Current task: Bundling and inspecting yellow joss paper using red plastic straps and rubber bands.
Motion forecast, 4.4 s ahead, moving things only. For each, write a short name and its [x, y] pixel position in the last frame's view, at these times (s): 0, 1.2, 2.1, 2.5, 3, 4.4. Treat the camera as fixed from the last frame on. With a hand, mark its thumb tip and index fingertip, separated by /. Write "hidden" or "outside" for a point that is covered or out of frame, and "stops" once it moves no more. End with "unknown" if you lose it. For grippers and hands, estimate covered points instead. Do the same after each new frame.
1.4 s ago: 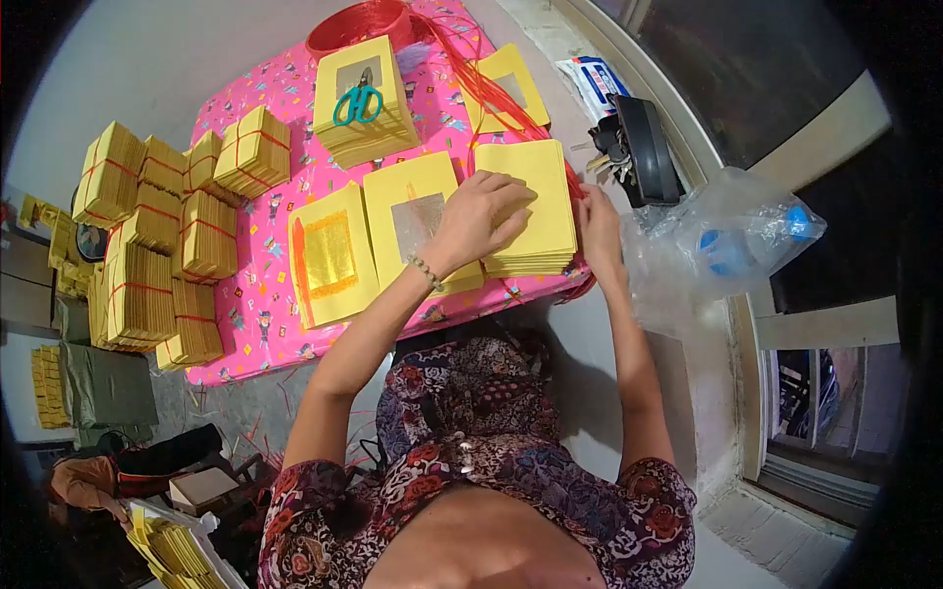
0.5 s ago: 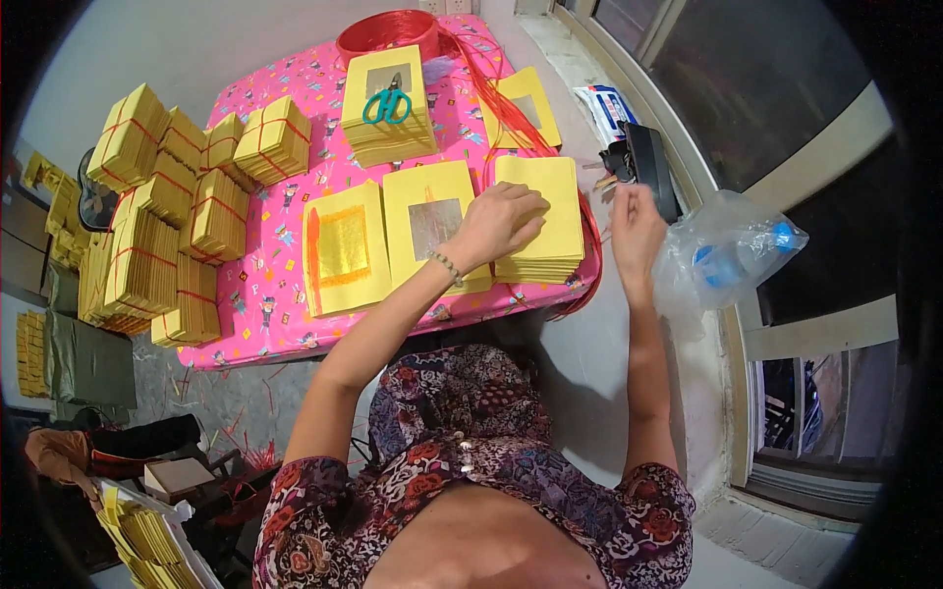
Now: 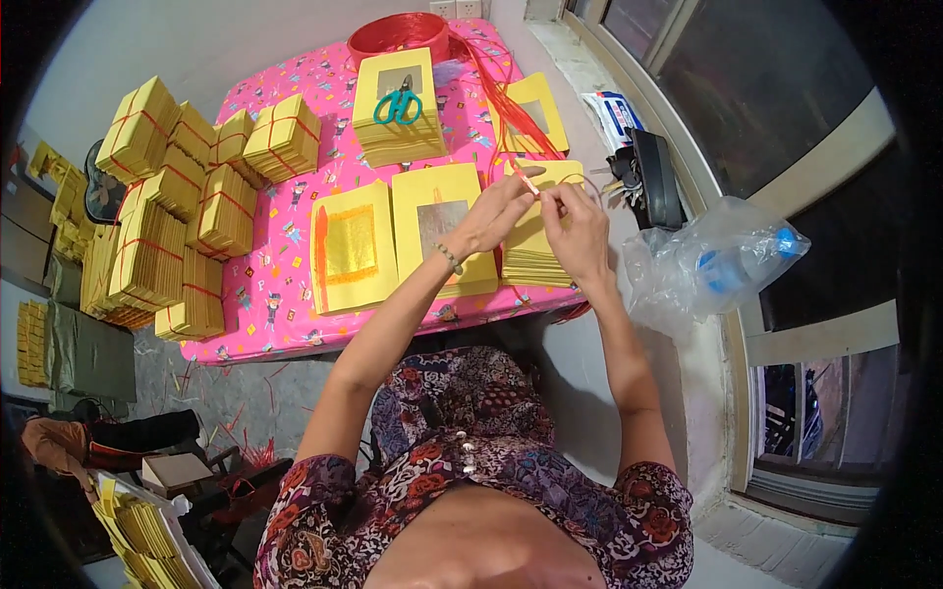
thick stack of yellow joss paper: [535, 236] [535, 236] [545, 219] [552, 219] stops
red plastic strap: [542, 183] [542, 203] [538, 199] [547, 199] [551, 201] [555, 217]
left hand: [532, 196]/[539, 168] [516, 192]/[527, 180] [510, 197]/[525, 204] [509, 198]/[525, 208] [528, 209]/[535, 215] [522, 207]/[540, 216]
right hand: [545, 198]/[550, 197] [585, 215]/[584, 216] [581, 222]/[568, 228] [591, 224]/[578, 228] [591, 224]/[580, 228] [594, 230]/[587, 224]

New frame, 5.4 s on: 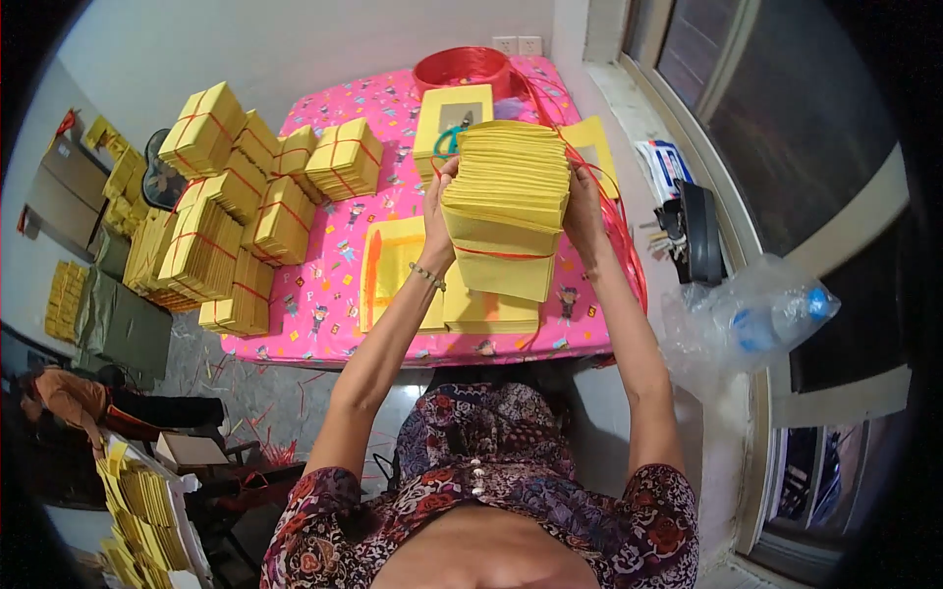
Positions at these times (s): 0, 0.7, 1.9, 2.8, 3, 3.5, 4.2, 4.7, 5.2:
thick stack of yellow joss paper: [505, 206] [488, 202] [481, 250] stops
red plastic strap: [502, 255] [431, 170] [449, 158] [455, 189] [454, 193] [454, 202] [450, 198] [447, 189] [452, 181]
left hand: [445, 174]/[465, 162] [422, 183]/[429, 164] [430, 198]/[445, 204] [460, 190]/[464, 196] [457, 193]/[464, 202] [459, 205]/[463, 207] [456, 200]/[459, 205] [454, 195]/[458, 201] [453, 193]/[459, 200]
right hand: [565, 160]/[550, 156] [514, 132]/[505, 137] [471, 181]/[470, 178] [479, 259]/[495, 187] [483, 280]/[492, 209] [484, 290]/[498, 210] [519, 278]/[508, 225] [522, 247]/[512, 235] [482, 190]/[479, 181]

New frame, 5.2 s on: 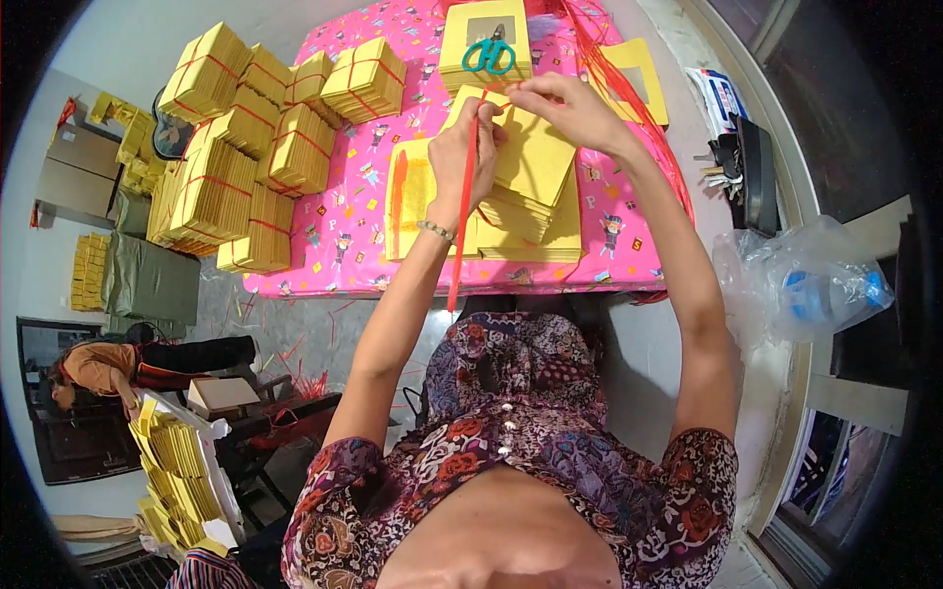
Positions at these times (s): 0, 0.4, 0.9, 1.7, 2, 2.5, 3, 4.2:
red plastic strap: [485, 93] [488, 91] [473, 84] [474, 90] [456, 92] [446, 97] [451, 140] [475, 114]
thin sheaf of yellow joss paper: hidden hidden [518, 142] [513, 142] [517, 128] [523, 122] [583, 110] [547, 145]
left hand: [486, 105]/[494, 114] [488, 96]/[497, 109] [476, 89]/[482, 89] [467, 89]/[478, 91] [462, 88]/[474, 88] [458, 86]/[468, 89] [453, 91]/[468, 98] [476, 99]/[471, 99]
right hand: [520, 103]/[516, 94] [539, 122]/[553, 108] [540, 111]/[551, 97] [584, 131]/[534, 106] [584, 126]/[550, 108] [591, 125]/[574, 106] [652, 89]/[646, 70] [596, 133]/[601, 112]

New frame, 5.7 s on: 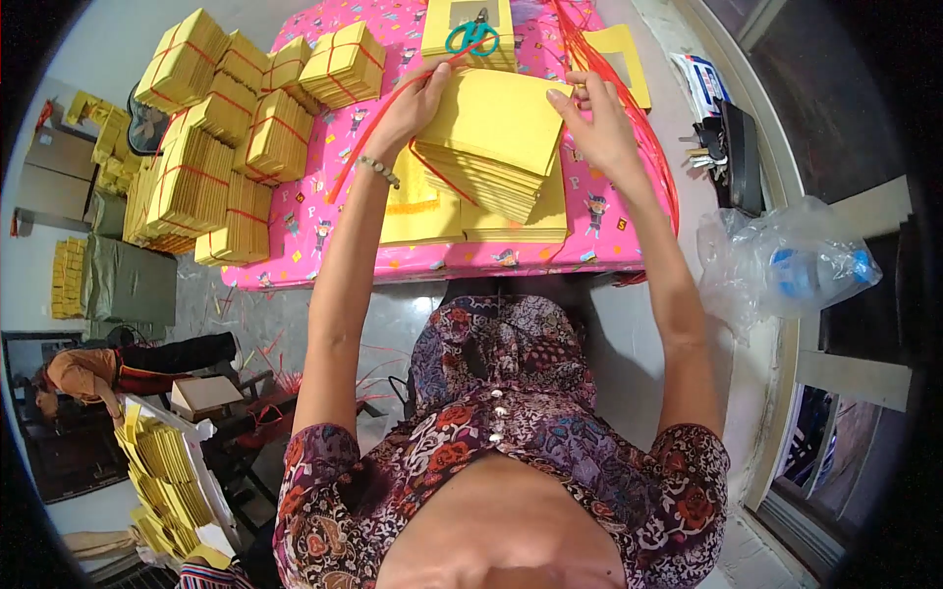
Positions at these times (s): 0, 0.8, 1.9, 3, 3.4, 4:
red plastic strap: [449, 63] [450, 83] [493, 62] [512, 85] [512, 86] [497, 91]
left hand: [445, 66]/[458, 61] [462, 72]/[468, 66] [497, 59]/[524, 75] [501, 110]/[509, 97] [495, 108]/[502, 97] [483, 111]/[489, 103]
right hand: [547, 99]/[569, 83] [536, 132]/[589, 91] [528, 78]/[534, 65] [524, 71]/[525, 83] [527, 67]/[519, 81] [504, 51]/[505, 67]

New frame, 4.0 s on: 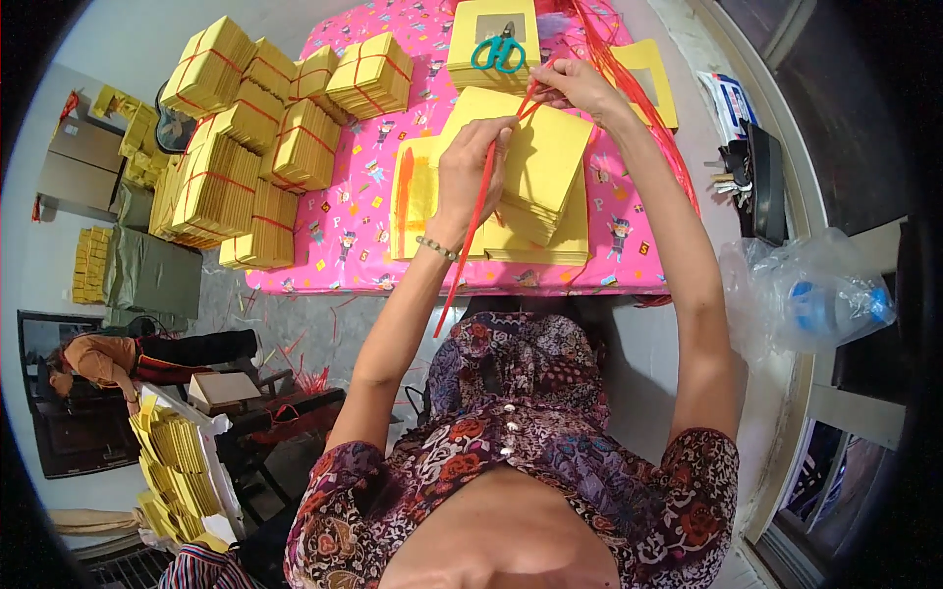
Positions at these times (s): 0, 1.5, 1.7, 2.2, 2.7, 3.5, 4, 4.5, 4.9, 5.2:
thick stack of yellow joss paper: [533, 162] [533, 162] [533, 162] [513, 171] [513, 168] [522, 176] [526, 176] [517, 155] [520, 171] [520, 171]
red plastic strap: [522, 112] [524, 137] [519, 139] [525, 141] [525, 138] [524, 216] [526, 217] [520, 151] [532, 159] [537, 166]
left hand: [507, 133]/[513, 125] [475, 161]/[481, 164] [469, 159]/[477, 161] [425, 105]/[442, 106] [458, 121]/[468, 137] [441, 156]/[459, 147] [464, 131]/[477, 125] [428, 115]/[449, 102] [424, 121]/[447, 111] [436, 123]/[458, 129]
right hand: [529, 69]/[531, 85] [610, 128]/[609, 141] [604, 181]/[593, 188] [586, 191]/[574, 197] [581, 191]/[573, 195] [613, 170]/[601, 169] [609, 159]/[599, 164] [611, 129]/[601, 133] [612, 100]/[605, 103] [502, 127]/[504, 122]

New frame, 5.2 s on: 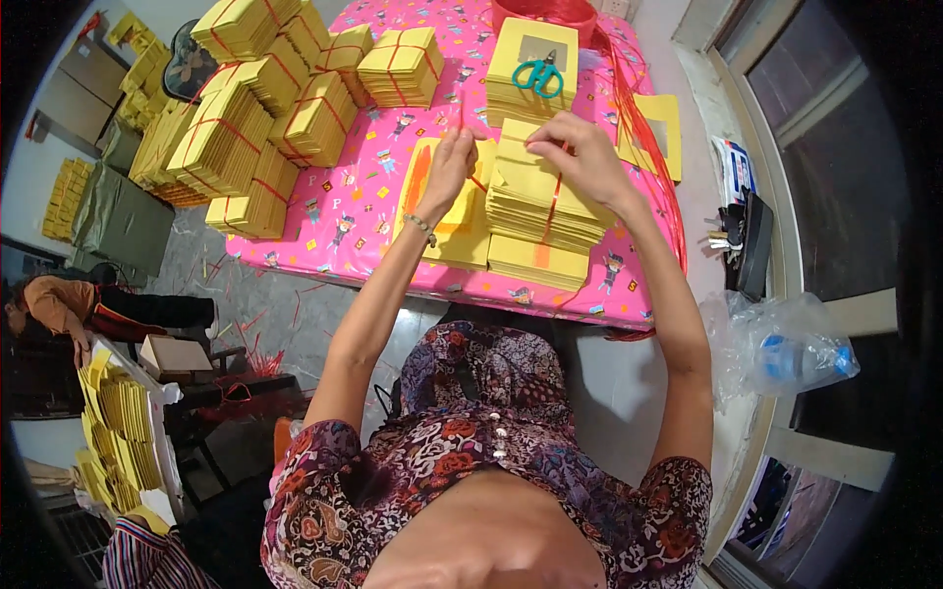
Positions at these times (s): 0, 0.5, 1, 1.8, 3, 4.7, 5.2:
red plastic strap: [556, 191] [508, 149] [502, 151] [494, 137] [503, 148] [516, 159] [523, 158]
left hand: [467, 128]/[485, 139] [485, 134]/[486, 155] [481, 129]/[483, 160] [484, 134]/[484, 165] [479, 157]/[485, 145] [472, 144]/[484, 151] [506, 136]/[512, 148]
right hand: [536, 148]/[537, 143] [522, 156]/[525, 152] [490, 177]/[524, 146] [501, 127]/[504, 124] [516, 142]/[520, 131] [554, 150]/[562, 149] [517, 135]/[508, 118]

